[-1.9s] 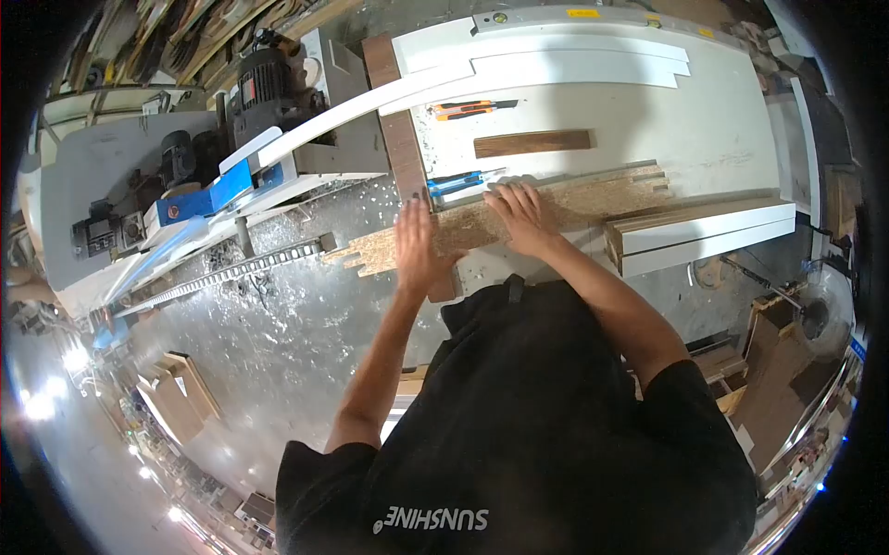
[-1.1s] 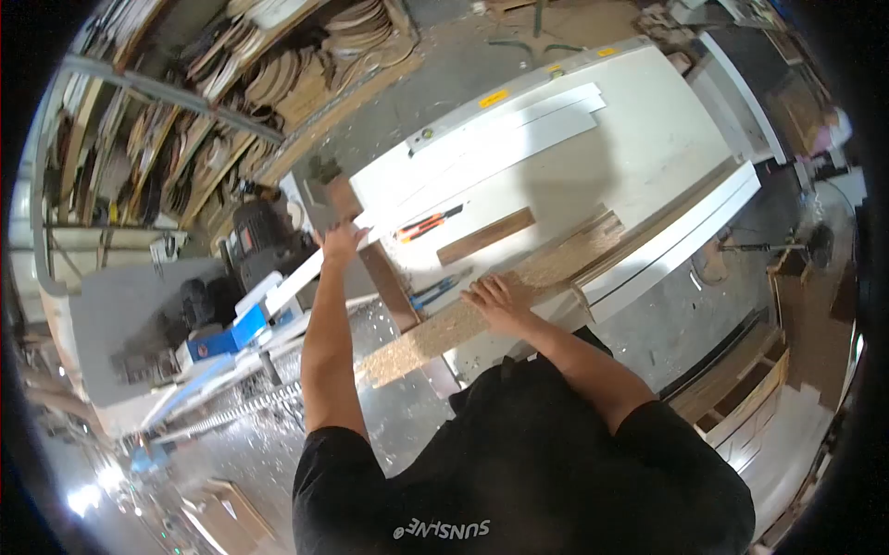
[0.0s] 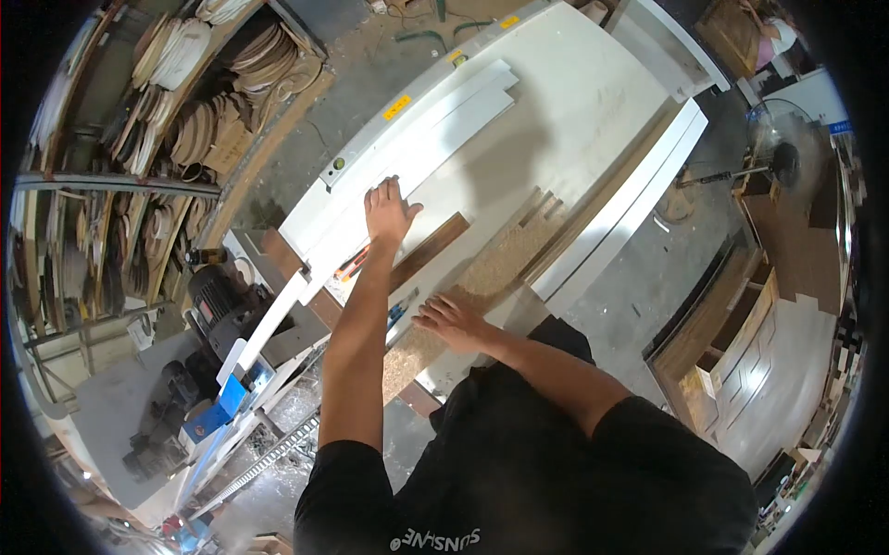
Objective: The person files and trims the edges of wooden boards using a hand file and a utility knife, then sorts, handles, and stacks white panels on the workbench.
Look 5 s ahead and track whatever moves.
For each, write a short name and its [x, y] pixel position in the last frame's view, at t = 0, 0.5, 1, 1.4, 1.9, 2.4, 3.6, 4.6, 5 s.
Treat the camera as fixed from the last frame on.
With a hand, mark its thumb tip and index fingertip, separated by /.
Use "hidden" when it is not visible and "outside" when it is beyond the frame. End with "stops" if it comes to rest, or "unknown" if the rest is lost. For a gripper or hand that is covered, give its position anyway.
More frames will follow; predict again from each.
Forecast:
stack of chipboard strips with white faces: [479, 283] [479, 283] [479, 283] [479, 283] [453, 300] [450, 304] [444, 286] [456, 262] [461, 261]
flat brown wooden block: [429, 250] [429, 250] [429, 250] [429, 250] [429, 250] [429, 250] [342, 441] [353, 399] [360, 398]
bunch of white-faced chipboard strips: [410, 173] [418, 189] [216, 286] [355, 305] [429, 301] hidden hidden hidden hidden
left hand: [413, 201]/[394, 178] [427, 209]/[406, 185] [204, 320]/[169, 328] [331, 361]/[306, 350] [399, 346]/[383, 334] [348, 374]/[327, 372] [369, 453]/[362, 453] [372, 431]/[352, 426] [380, 428]/[357, 422]
right hand: [438, 330]/[414, 316] [431, 352]/[413, 303] [326, 329]/[314, 291] [413, 274]/[386, 269] [468, 318]/[433, 280] [462, 326]/[421, 301] [465, 331]/[419, 306] [461, 335]/[416, 301] [460, 334]/[424, 294]

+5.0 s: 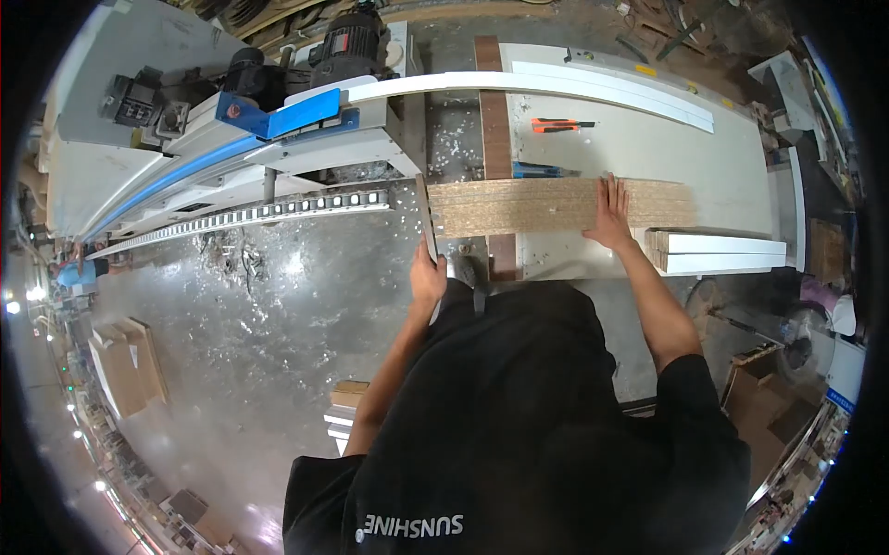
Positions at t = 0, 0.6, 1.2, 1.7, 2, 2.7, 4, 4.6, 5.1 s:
stack of chipboard strips with white faces: [563, 205] [582, 202] [582, 195] [572, 191] [570, 191] [570, 190] [597, 195] [543, 190] [508, 197]
flat brown wooden block: [426, 221] [437, 221] [438, 217] [441, 203] [442, 203] [442, 204] [565, 152] stops
blue utility knife: [540, 169] [540, 169] [540, 169] [540, 169] [540, 169] [540, 169] [540, 169] [393, 183] [449, 255]
left hand: [441, 256]/[420, 234] [450, 258]/[434, 235] [451, 245]/[436, 227] [446, 230]/[442, 219] [447, 230]/[443, 218] [448, 231]/[442, 220] [545, 175]/[547, 160] [403, 190]/[411, 188] [448, 263]/[452, 252]
right hand: [586, 232]/[601, 175] [582, 234]/[600, 176] [485, 236]/[480, 172] [479, 233]/[478, 172] [478, 232]/[478, 173] [480, 231]/[479, 176] [482, 236]/[478, 181] [478, 232]/[474, 177] [477, 232]/[469, 178]

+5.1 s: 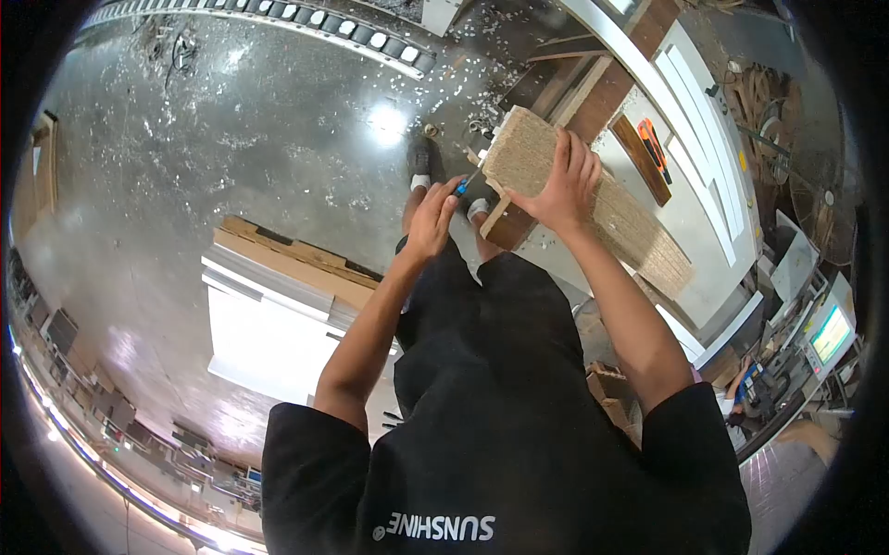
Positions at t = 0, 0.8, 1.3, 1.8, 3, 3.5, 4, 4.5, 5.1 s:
blue utility knife: [461, 189] [476, 162] [476, 164] [478, 160] [467, 166] [479, 154] [486, 147] [500, 132] [521, 91]
left hand: [454, 196]/[462, 179] [471, 161]/[476, 149] [469, 166]/[474, 154] [472, 160]/[477, 148] [469, 166]/[478, 155] [477, 152]/[483, 142] [483, 146]/[489, 137] [489, 137]/[494, 125] [506, 98]/[513, 92]

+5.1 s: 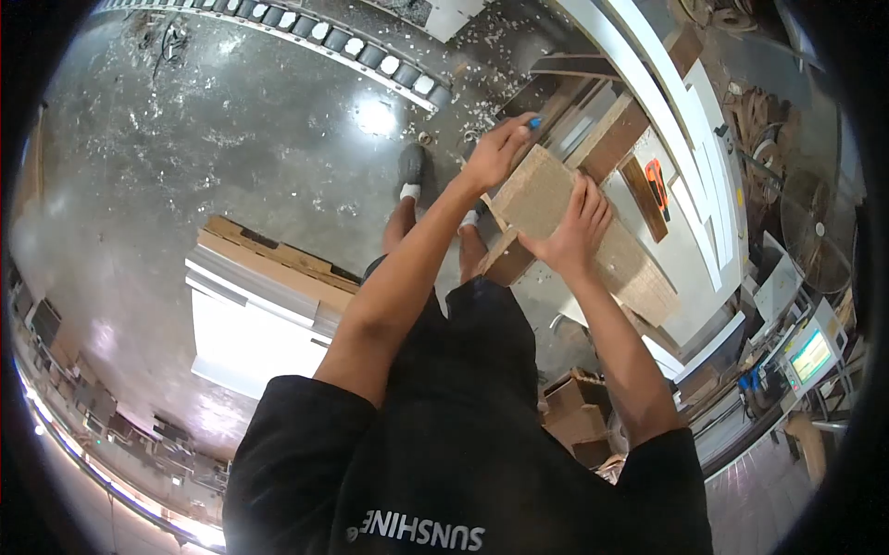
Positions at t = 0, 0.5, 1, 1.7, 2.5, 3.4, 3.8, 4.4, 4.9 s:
stack of chipboard strips with white faces: [594, 236] [591, 237] [597, 241] [601, 242] [635, 271] [634, 269] [644, 285] [667, 328] [657, 331]
blue utility knife: [533, 123] [529, 135] [477, 207] [484, 183] [618, 193] [611, 187] stops
left hand: [519, 133]/[525, 124] [517, 142]/[522, 130] [472, 216]/[481, 199] [483, 193]/[488, 179] [643, 224]/[645, 205] [601, 283]/[654, 259] [636, 305]/[656, 272] [677, 354]/[673, 328] [668, 355]/[670, 330]
right hand: [524, 228]/[579, 172] [525, 228]/[580, 171] [525, 228]/[582, 174] [528, 224]/[591, 175] [566, 352]/[589, 318] [601, 364]/[597, 345] [608, 372]/[604, 360] [661, 367]/[649, 352] [663, 366]/[653, 352]

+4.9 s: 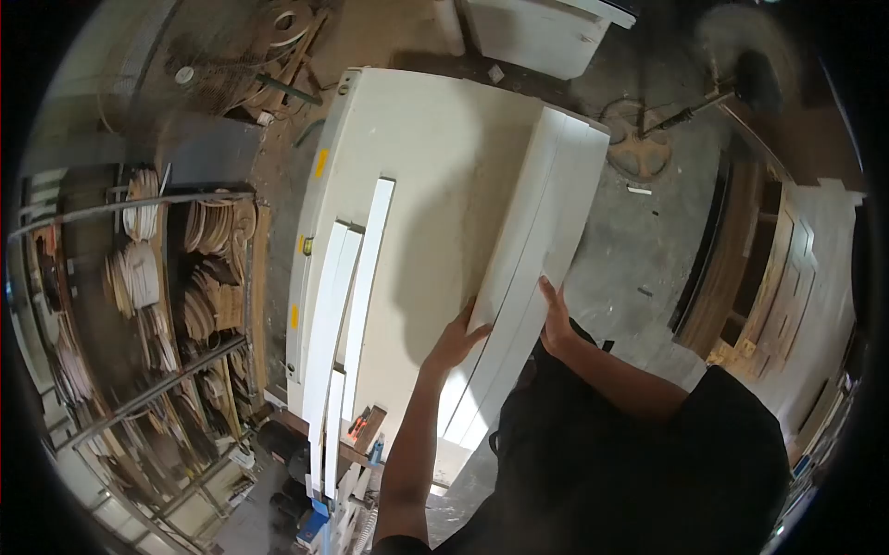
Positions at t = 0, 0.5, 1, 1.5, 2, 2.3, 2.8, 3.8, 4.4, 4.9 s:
pair of long white strips: [333, 433] [333, 433] [335, 428] [340, 401] [344, 413] [381, 421] [416, 411] [416, 411] [416, 411] [411, 445]
second pair of long white strips: [363, 284] [363, 284] [363, 284] [363, 284] [363, 284] [363, 284] [363, 284] [358, 331] [392, 429] [382, 447]
left hand: [494, 327]/[475, 294] [438, 311]/[414, 298] [342, 381]/[317, 373] [336, 438]/[320, 430] [342, 448]/[325, 442] [374, 457]/[358, 455] [380, 452]/[354, 444] [355, 385]/[335, 376] [398, 465]/[381, 460] [398, 463]/[380, 459]
right hand: [542, 278]/[542, 267] [543, 278]/[539, 268] [564, 271]/[553, 265] [631, 340]/[638, 323] [563, 404]/[573, 384] [566, 405]/[576, 385] [575, 415]/[581, 398] [582, 428]/[582, 418] [600, 416]/[600, 405] [562, 395]/[567, 377]

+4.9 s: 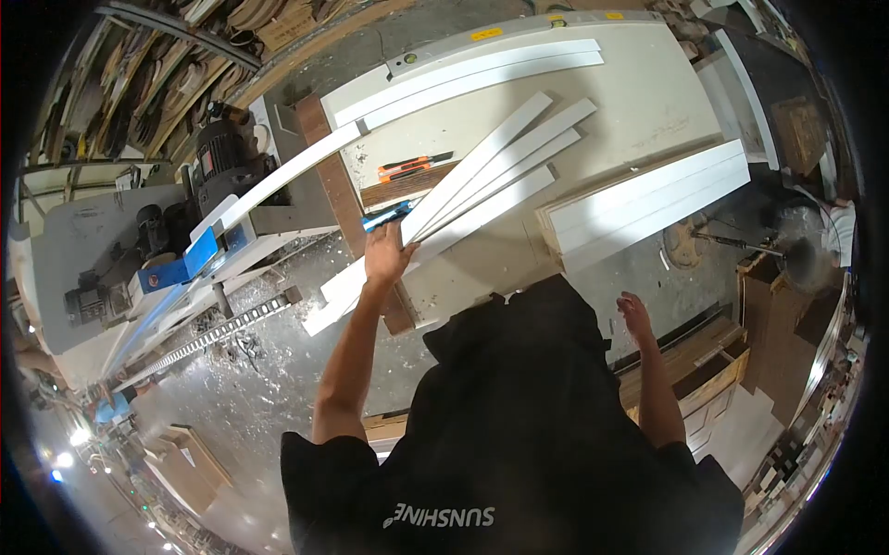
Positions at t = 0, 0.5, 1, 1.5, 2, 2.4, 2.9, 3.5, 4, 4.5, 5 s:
pair of long white strips: [438, 241] [443, 240] [451, 235] [491, 210] stops
second pair of long white strips: [444, 201] [459, 224] [462, 223] [512, 193] stops
long white strip: [288, 171] [288, 171] [288, 171] [320, 156] [442, 92] [461, 95] [466, 99] [494, 65] [474, 83] [511, 138] [475, 236]
long white laminated strip: [479, 78] [479, 78] [479, 78] [479, 78] [479, 78] [479, 78] [479, 78] [482, 57] [479, 79] [493, 138] [459, 239]
left hand: [417, 245]/[399, 223] [401, 281]/[389, 260] [448, 255]/[435, 225] [313, 178]/[297, 151] [443, 116]/[438, 88] [453, 118]/[444, 88] [469, 112]/[461, 88] [466, 85]/[454, 54] [472, 100]/[464, 75] [498, 157]/[480, 139] [449, 258]/[439, 230]
right hand: [617, 301]/[620, 293] [610, 333]/[613, 327] [613, 318]/[615, 313] [600, 340]/[603, 336] [602, 344]/[606, 339] [590, 356]/[593, 353] [595, 349]/[600, 346] [588, 360]/[592, 358] [588, 356]/[590, 352] [618, 338]/[618, 334] [526, 239]/[513, 183]

